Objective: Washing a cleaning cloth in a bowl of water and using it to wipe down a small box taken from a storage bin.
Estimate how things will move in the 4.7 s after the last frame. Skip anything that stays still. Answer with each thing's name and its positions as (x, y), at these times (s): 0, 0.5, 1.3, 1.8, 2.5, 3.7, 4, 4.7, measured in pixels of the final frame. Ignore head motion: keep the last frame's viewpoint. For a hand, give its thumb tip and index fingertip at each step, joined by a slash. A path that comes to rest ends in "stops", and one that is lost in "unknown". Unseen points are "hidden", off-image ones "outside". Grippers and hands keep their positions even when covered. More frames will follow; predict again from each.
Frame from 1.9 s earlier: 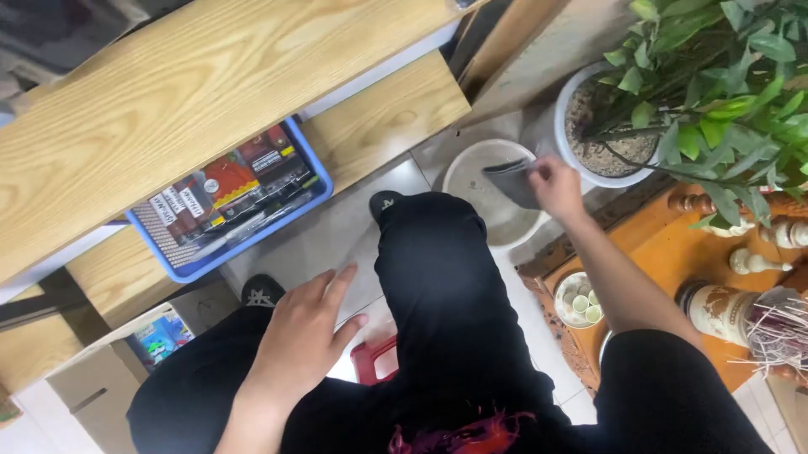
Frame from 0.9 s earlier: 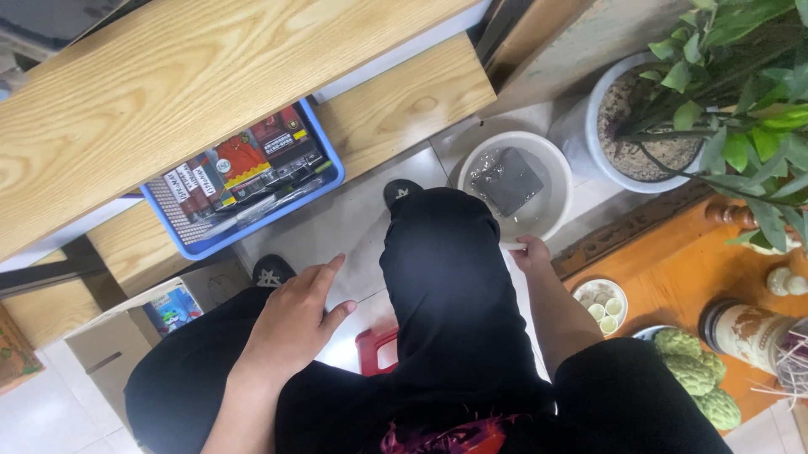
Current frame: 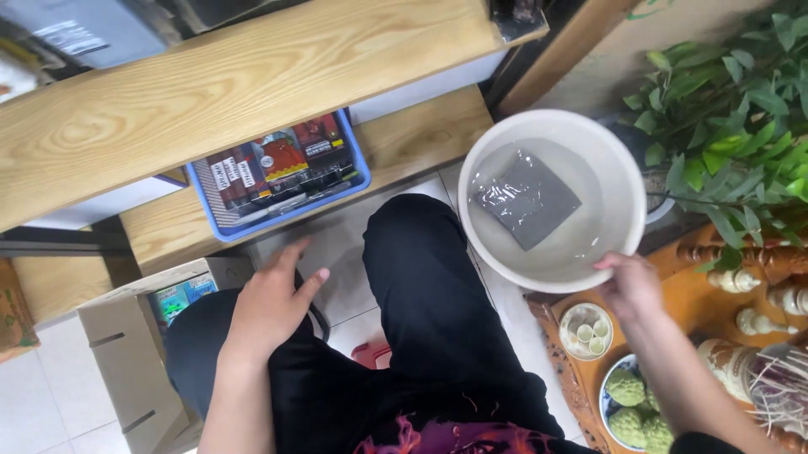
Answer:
white plastic bowl: (553, 201) (464, 163) (323, 265) (337, 281) (352, 295) (343, 288) stops
gray cleaning cloth: (526, 199) (438, 173) (312, 252) (332, 280) (353, 284) (356, 295) (354, 284) (351, 275)
left hand: (325, 271)/(308, 242) (249, 244)/(250, 225) (219, 242)/(200, 218) (251, 247)/(234, 228) (259, 274)/(247, 280) (335, 285)/(333, 286) (322, 251)/(342, 253) (314, 252)/(343, 263)
right hand: (590, 261)/(603, 242) (563, 231)/(559, 194) (408, 299)/(412, 269) (421, 315)/(411, 296) (333, 329)/(340, 319) (363, 287)/(365, 276) (342, 256)/(344, 283) (342, 270)/(346, 302)

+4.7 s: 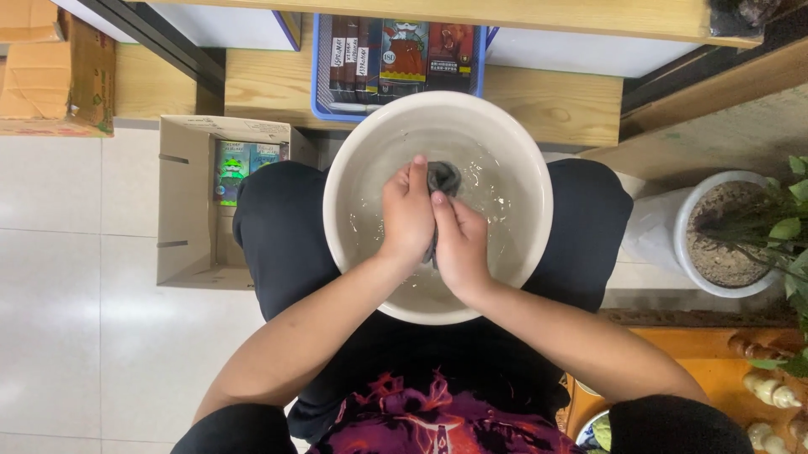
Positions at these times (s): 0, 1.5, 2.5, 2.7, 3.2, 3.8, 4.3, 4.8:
gray cleaning cloth: (438, 202) (452, 209) (458, 193) (446, 212) (433, 208) (437, 189) (451, 177) (435, 200)
left hand: (416, 163)/(436, 186) (446, 173)/(460, 206) (453, 167)/(468, 205) (445, 154)/(452, 184) (413, 211)/(404, 200) (428, 150)/(445, 172) (444, 151)/(456, 181) (423, 137)/(431, 170)
right hand: (440, 191)/(428, 223) (462, 154)/(456, 184) (465, 147)/(453, 173) (454, 176)/(443, 205) (448, 194)/(458, 198) (448, 164)/(441, 188) (451, 158)/(441, 185) (441, 169)/(438, 195)

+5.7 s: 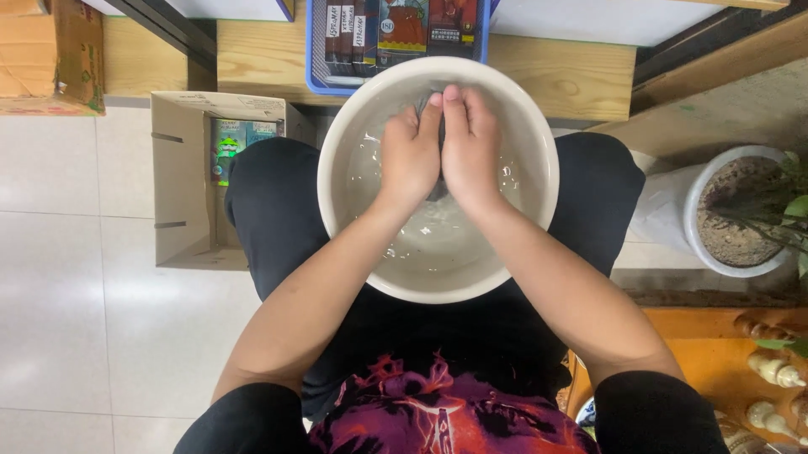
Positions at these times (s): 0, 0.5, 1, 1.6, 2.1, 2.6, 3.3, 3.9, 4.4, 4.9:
gray cleaning cloth: (438, 145) (428, 135) (448, 152) (425, 147) (422, 161) (431, 150) (406, 138) (414, 166) (393, 189) (432, 152)
left hand: (430, 103)/(439, 134) (419, 83)/(414, 123) (423, 101)/(422, 142) (410, 77)/(405, 119) (399, 160)/(390, 152) (404, 162)/(394, 133) (366, 123)/(376, 108) (368, 123)/(378, 118) (343, 136)/(391, 114) (449, 187)/(454, 142)
right hand: (452, 89)/(439, 108) (441, 118)/(445, 154) (458, 84)/(461, 120) (431, 114)/(435, 148) (437, 156)/(432, 145) (448, 116)/(458, 127) (408, 107)/(424, 114) (386, 191)/(395, 196) (408, 180)/(404, 186) (440, 141)/(451, 143)

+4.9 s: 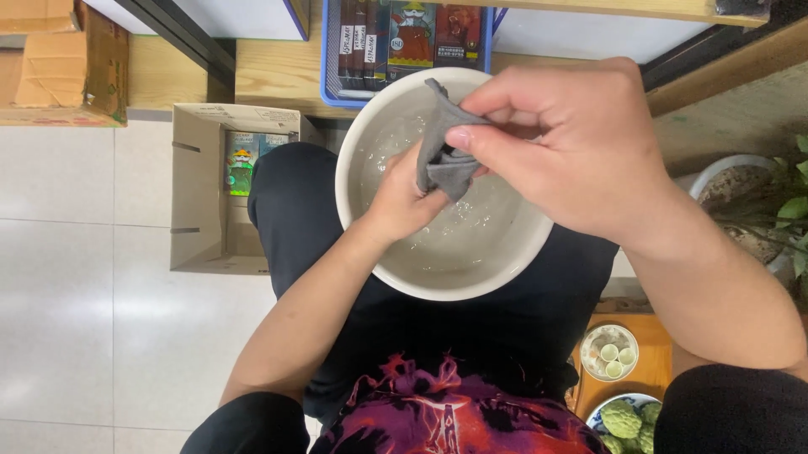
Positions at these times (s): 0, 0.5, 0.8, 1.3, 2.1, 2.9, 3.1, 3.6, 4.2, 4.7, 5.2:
gray cleaning cloth: (444, 145) (452, 141) (431, 149) (451, 146) (454, 190) (441, 183) (444, 187) (460, 177) (488, 210) (433, 145) (433, 137)
left hand: (458, 182)/(463, 140) (422, 142)/(433, 111) (424, 148)/(445, 116) (440, 116)/(465, 95) (424, 175)/(431, 181) (434, 200)/(436, 207) (443, 218)/(441, 219) (440, 187)/(460, 149) (465, 189)/(464, 186) (434, 158)/(414, 165) (452, 170)/(431, 150)
right hand: (455, 127)/(465, 129) (529, 152)/(530, 141) (488, 166)/(479, 142) (421, 189)/(421, 171) (454, 219)/(472, 218) (456, 147)/(463, 161) (454, 147)/(472, 170) (446, 207)/(451, 201) (471, 254)/(473, 251) (461, 143)/(459, 156) (459, 97)/(463, 120)

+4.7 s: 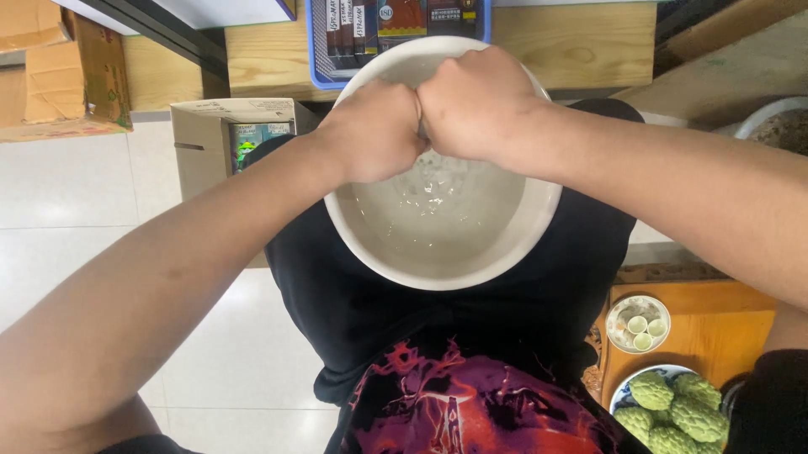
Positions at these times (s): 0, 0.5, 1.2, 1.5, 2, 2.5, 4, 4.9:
gray cleaning cloth: (422, 129) (414, 123) (441, 155) (470, 204) (421, 141) (421, 122) (436, 77) (443, 114)
left hand: (423, 143)/(403, 152) (438, 158)/(412, 139) (424, 167)/(455, 144) (464, 203)/(476, 176) (427, 144)/(412, 159) (437, 142)/(398, 149) (437, 64)/(414, 127) (422, 149)/(411, 113)
right hand: (452, 123)/(452, 137) (441, 74)/(447, 100) (446, 191)/(467, 186) (456, 247)/(476, 220) (439, 142)/(449, 146) (437, 73)/(442, 92) (410, 67)/(431, 101) (502, 83)/(496, 81)

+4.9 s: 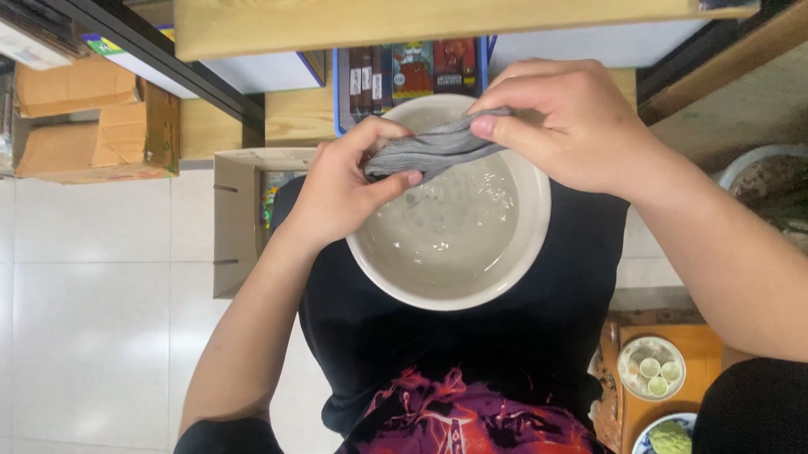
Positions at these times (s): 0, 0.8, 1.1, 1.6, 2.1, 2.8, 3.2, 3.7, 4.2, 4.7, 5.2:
gray cleaning cloth: (432, 148) (450, 139) (446, 120) (434, 127) (408, 117) (423, 68) (433, 109) (441, 160) (484, 153) (414, 140) (378, 121)
left hand: (417, 176)/(408, 147) (432, 169)/(422, 150) (447, 170)/(430, 161) (438, 134)/(409, 123) (396, 164)/(384, 140) (318, 76)/(331, 68) (328, 125)/(353, 136) (497, 174)/(494, 130) (506, 171)/(510, 119) (507, 159)/outside (329, 143)/(359, 78)
right hand: (474, 122)/(471, 122) (465, 67)/(475, 71) outside/(462, 12) (485, 9)/outside (439, 72)/(414, 53) outside/(575, 12) unknown

